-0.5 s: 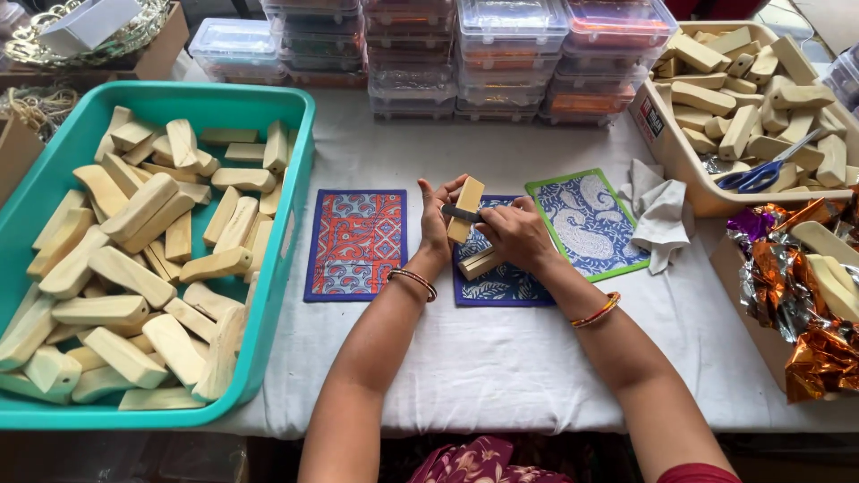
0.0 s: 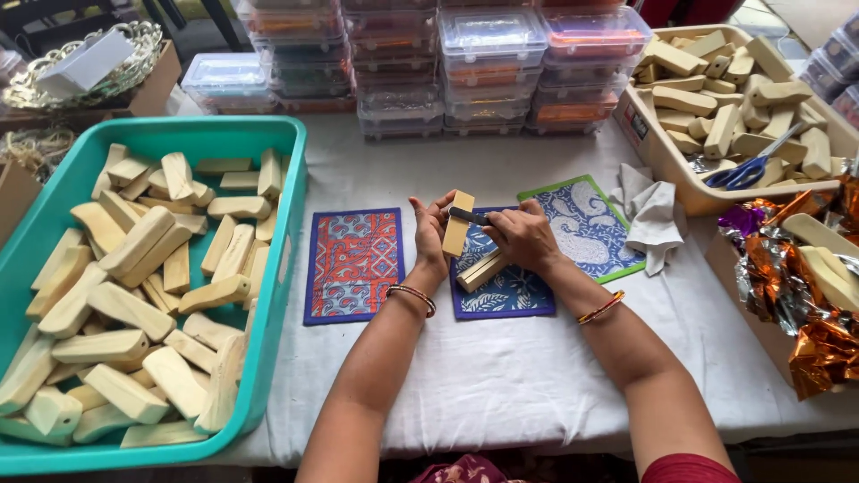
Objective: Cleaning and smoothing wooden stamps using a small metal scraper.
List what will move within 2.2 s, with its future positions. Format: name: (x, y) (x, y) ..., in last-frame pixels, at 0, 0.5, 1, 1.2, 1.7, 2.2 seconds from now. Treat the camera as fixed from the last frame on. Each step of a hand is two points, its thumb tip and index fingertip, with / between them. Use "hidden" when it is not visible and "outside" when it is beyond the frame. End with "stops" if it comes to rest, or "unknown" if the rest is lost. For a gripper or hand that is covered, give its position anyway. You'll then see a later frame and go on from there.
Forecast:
small metal scraper: (475, 219) (476, 207) (485, 210) (494, 200) (491, 210) (491, 215)
left hand: (410, 200)/(456, 192) (412, 193)/(455, 187) (428, 192)/(472, 190) (427, 193)/(475, 188) (418, 197)/(469, 189) (418, 195)/(469, 188)
right hand: (483, 229)/(490, 219) (483, 217)/(488, 210) (492, 221)/(498, 214) (499, 211)/(502, 209) (497, 221)/(506, 216) (492, 221)/(501, 225)

